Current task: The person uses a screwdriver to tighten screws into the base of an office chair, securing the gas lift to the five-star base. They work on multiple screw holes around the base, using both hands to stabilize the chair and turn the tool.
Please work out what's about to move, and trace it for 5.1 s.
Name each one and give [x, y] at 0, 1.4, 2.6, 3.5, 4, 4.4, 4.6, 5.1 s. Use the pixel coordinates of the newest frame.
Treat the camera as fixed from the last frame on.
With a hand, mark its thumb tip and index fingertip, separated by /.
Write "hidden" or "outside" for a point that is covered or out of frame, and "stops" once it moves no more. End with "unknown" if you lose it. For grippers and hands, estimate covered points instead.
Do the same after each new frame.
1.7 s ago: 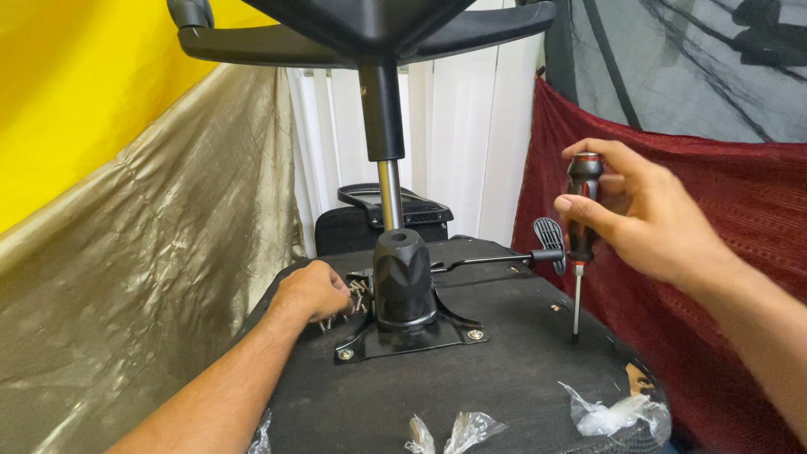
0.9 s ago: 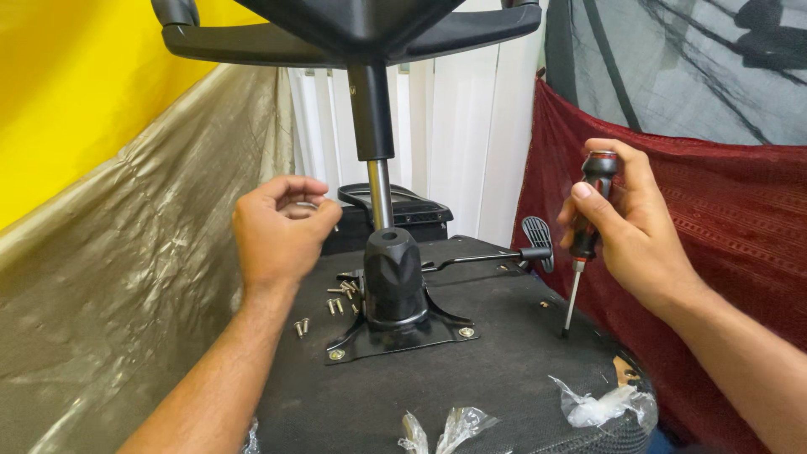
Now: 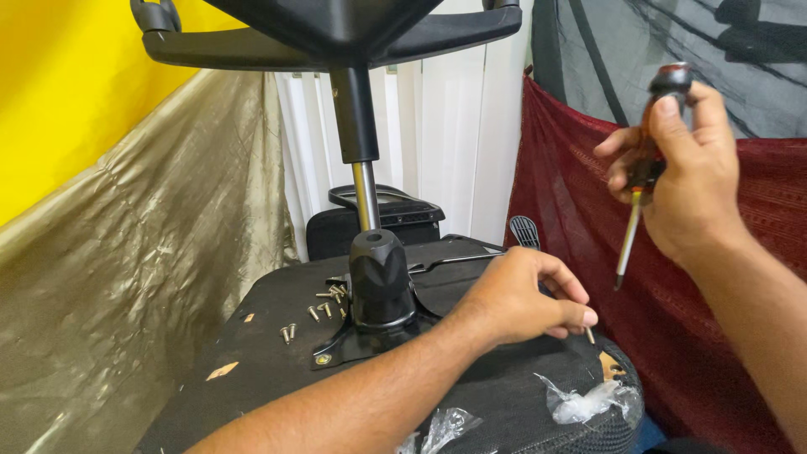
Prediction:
black and red screwdriver: [644, 174] [628, 230] [648, 205] [625, 219] [613, 223] [617, 227] [609, 228] [619, 224]
small silver screw: [589, 333] [592, 352] [612, 338] [608, 340] hidden hidden hidden hidden
left hand: [594, 318]/[583, 308] [591, 353]/[597, 339] [615, 341]/[612, 319] [613, 342]/[604, 311] [653, 338]/[633, 363] [647, 342]/[627, 358] [658, 349]/[627, 358] [648, 354]/[626, 355]
right hand: [668, 99]/[660, 91] [633, 156]/[618, 148] [667, 134]/[659, 120] [631, 170]/[644, 92] [620, 158]/[602, 114] [601, 167]/[587, 127] [605, 160]/[577, 128] [623, 155]/[594, 120]

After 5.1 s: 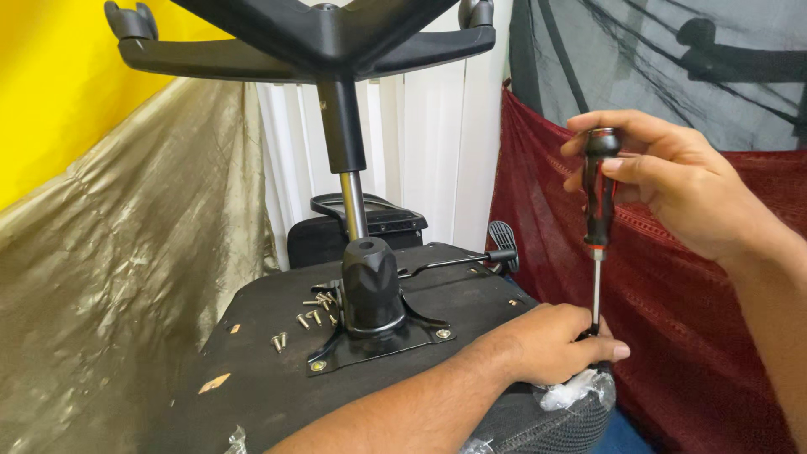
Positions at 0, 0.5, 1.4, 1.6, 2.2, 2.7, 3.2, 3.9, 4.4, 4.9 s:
black and red screwdriver: [599, 230] [608, 228] [604, 236] [609, 234] [613, 231] [615, 232] [620, 234] [619, 235] [625, 239] [618, 240]
left hand: [627, 354]/[607, 355] [622, 351]/[610, 351] [606, 353]/[607, 338] [616, 358]/[602, 335] [606, 357]/[587, 332] [613, 357]/[591, 342] [614, 356]/[613, 339] [611, 350]/[610, 339] [609, 353]/[607, 342] [612, 360]/[587, 337]
right hand: [603, 164]/[575, 130] [616, 165]/[593, 129] [600, 189]/[580, 136] [588, 185]/[585, 139] [606, 175]/[594, 134] [604, 169]/[594, 131] [613, 177]/[602, 139] [622, 185]/[602, 134] [617, 195]/[603, 149] [629, 198]/[607, 142]

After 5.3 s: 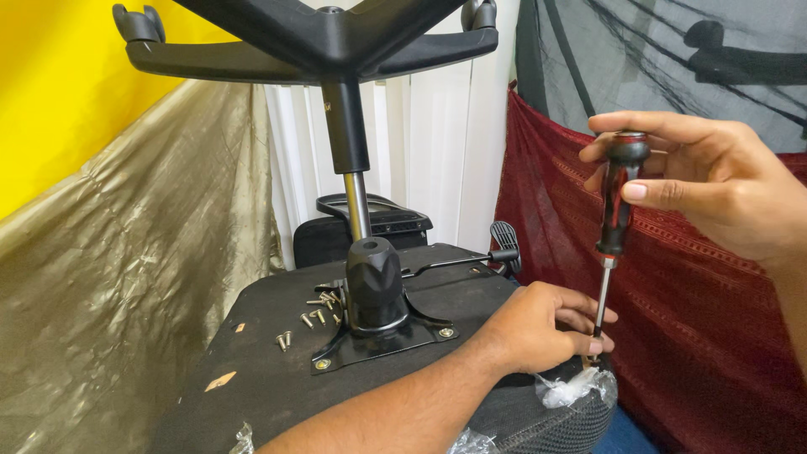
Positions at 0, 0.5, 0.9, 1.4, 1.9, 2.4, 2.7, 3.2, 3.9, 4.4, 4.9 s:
left hand: [601, 348]/[613, 323] [607, 354]/[585, 334] [610, 352]/[605, 311] [596, 345]/[608, 309] [606, 349]/[600, 319] [616, 356]/[597, 327] [606, 349]/[604, 320] [615, 357]/[589, 326] [612, 355]/[600, 328] [616, 355]/[611, 323] [597, 348]/[616, 320]
right hand: [629, 190]/[598, 128] [615, 190]/[592, 141] [624, 191]/[597, 142] [638, 190]/[600, 140] [642, 187]/[606, 135] [639, 187]/[607, 140] [634, 189]/[606, 142] [634, 180]/[597, 131] [635, 189]/[601, 135] [632, 184]/[603, 136] [624, 181]/[607, 149]

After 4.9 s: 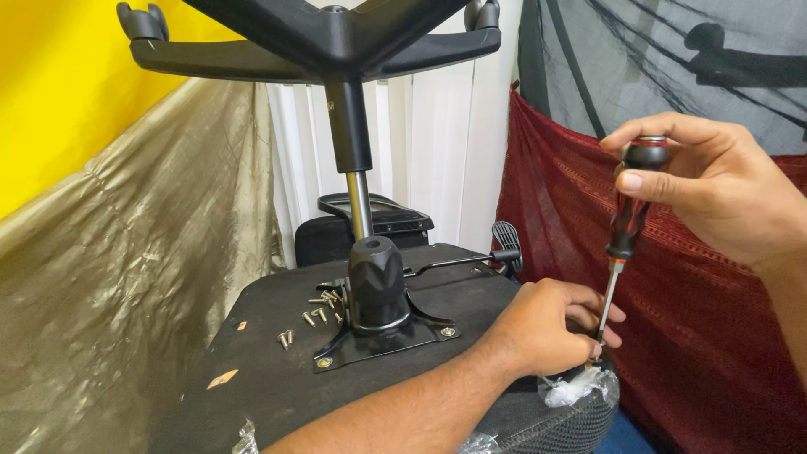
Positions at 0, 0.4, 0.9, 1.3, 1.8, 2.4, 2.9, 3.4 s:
left hand: [597, 349]/[616, 320] [608, 366]/[593, 323] [607, 364]/[595, 321] [600, 361]/[595, 324] [610, 361]/[587, 334] [611, 363]/[590, 331] [617, 359]/[609, 301] [599, 351]/[611, 317]
right hand: [624, 182]/[608, 150] [649, 195]/[611, 141] [647, 195]/[613, 144] [635, 190]/[610, 145] [643, 189]/[613, 146] [651, 185]/[610, 141] [615, 186]/[597, 154] [627, 192]/[604, 153]

